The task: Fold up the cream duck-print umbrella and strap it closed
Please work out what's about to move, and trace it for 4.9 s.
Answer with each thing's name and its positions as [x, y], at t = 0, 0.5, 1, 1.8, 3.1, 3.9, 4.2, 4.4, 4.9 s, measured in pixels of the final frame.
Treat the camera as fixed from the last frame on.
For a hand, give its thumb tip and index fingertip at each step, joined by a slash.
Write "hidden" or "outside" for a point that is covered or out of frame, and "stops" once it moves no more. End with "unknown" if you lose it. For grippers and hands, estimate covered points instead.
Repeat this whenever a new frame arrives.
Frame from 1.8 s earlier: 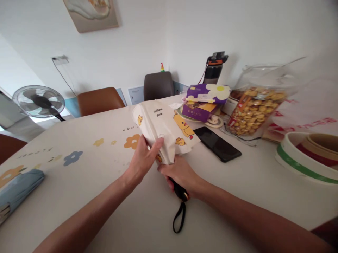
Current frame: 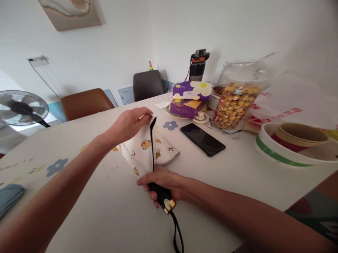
cream duck-print umbrella: [145, 153] [137, 154] [136, 155] [138, 151] [142, 153] [144, 154] [140, 153] stops
right hand: [138, 184]/[143, 182] [140, 160]/[145, 176] [138, 176]/[144, 181] [143, 178]/[151, 180] [138, 181]/[144, 184] [139, 184]/[143, 186] [139, 184]/[145, 183] [137, 178]/[143, 181] [140, 160]/[146, 174]

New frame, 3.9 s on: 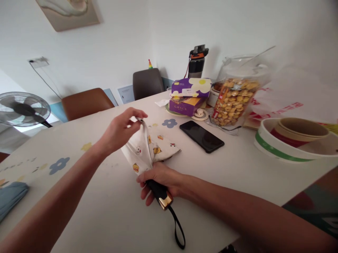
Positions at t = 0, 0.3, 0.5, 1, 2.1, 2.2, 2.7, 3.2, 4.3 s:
cream duck-print umbrella: [142, 151] [138, 150] [138, 151] [137, 150] [139, 151] [141, 149] [138, 142] [137, 140] [140, 155]
left hand: [140, 122]/[146, 119] [98, 150]/[99, 141] [97, 165]/[102, 158] [82, 169]/[86, 164] [129, 150]/[129, 154] [132, 145]/[129, 148] [129, 125]/[134, 124] [122, 123]/[128, 122] [165, 138]/[170, 140]
right hand: [138, 181]/[141, 182] [137, 180]/[143, 179] [135, 174]/[142, 177] [138, 157]/[145, 171] [142, 180]/[147, 179] [144, 179]/[148, 178] [143, 178]/[148, 176] [135, 180]/[141, 179] [134, 176]/[140, 179]

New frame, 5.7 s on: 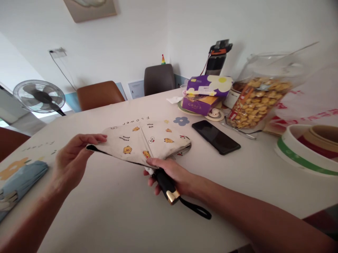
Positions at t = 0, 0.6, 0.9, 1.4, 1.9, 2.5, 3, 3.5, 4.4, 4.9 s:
cream duck-print umbrella: [148, 144] [147, 147] [147, 147] [149, 147] [150, 145] [145, 144] [144, 147] [149, 155] [149, 156] [151, 151]
left hand: [93, 148]/[95, 146] [109, 178]/[118, 178] [121, 153]/[126, 146] [141, 140]/[133, 130] [142, 140]/[145, 141] [140, 138]/[146, 135] [128, 133]/[135, 131] [135, 132]/[137, 126] [164, 135]/[165, 137] [108, 137]/[109, 134]
right hand: [149, 159]/[147, 165] [150, 163]/[157, 167] [148, 168]/[154, 170] [150, 171]/[155, 174] [150, 173]/[154, 176] [143, 177]/[148, 179] [142, 181]/[144, 182] [143, 182]/[147, 188] [142, 181]/[148, 185] [144, 173]/[148, 175]

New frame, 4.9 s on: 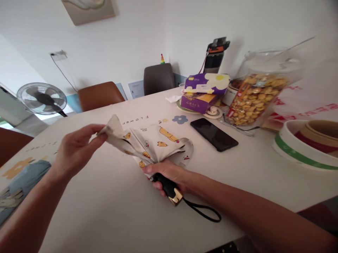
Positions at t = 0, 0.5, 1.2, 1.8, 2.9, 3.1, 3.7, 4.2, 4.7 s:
cream duck-print umbrella: [149, 148] [144, 148] [140, 149] [139, 155] [144, 143] [143, 143] [159, 132] [153, 150] [154, 153]
left hand: [106, 135]/[108, 132] [89, 173]/[90, 176] [107, 164]/[113, 159] [106, 142]/[106, 153] [132, 126]/[139, 125] [131, 126]/[140, 126] [111, 128]/[111, 127] [150, 129]/[154, 123] [168, 131]/[175, 132]
right hand: [142, 170]/[146, 172] [147, 155]/[151, 169] [149, 172]/[154, 171] [148, 179]/[152, 176] [145, 173]/[148, 176] [144, 174]/[145, 176] [150, 164]/[160, 172] [147, 173]/[148, 178] [146, 173]/[148, 176]

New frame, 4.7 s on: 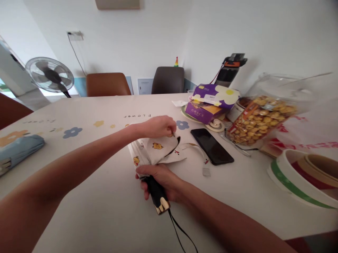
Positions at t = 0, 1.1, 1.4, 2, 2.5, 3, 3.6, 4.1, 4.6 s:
cream duck-print umbrella: [149, 151] [141, 146] [144, 144] [139, 147] [140, 144] [144, 142] [139, 142] [144, 147] [151, 147]
left hand: [169, 133]/[175, 136] [92, 163]/[92, 166] [97, 167]/[104, 170] [107, 125]/[110, 137] [106, 130]/[107, 131] [134, 125]/[143, 128] [126, 122]/[137, 123] unknown
right hand: [137, 169]/[139, 173] [144, 152]/[143, 163] [144, 160]/[150, 164] [142, 168]/[147, 172] [142, 167]/[148, 169] [143, 176]/[149, 179] [133, 172]/[131, 172] [136, 168]/[138, 171] [141, 161]/[143, 167]

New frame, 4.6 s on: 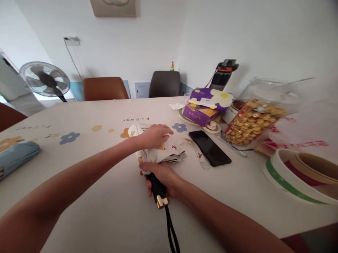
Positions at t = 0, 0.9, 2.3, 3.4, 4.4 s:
cream duck-print umbrella: [151, 150] [149, 146] [145, 149] [143, 145] [147, 141]
left hand: [167, 137]/[174, 136] [120, 130]/[115, 126] [88, 173]/[96, 174] [112, 133]/[110, 132] [133, 162]/[131, 164]
right hand: [141, 165]/[143, 171] [140, 167]/[143, 171] [144, 168]/[150, 167] [148, 164]/[154, 168] [152, 151]/[153, 162]

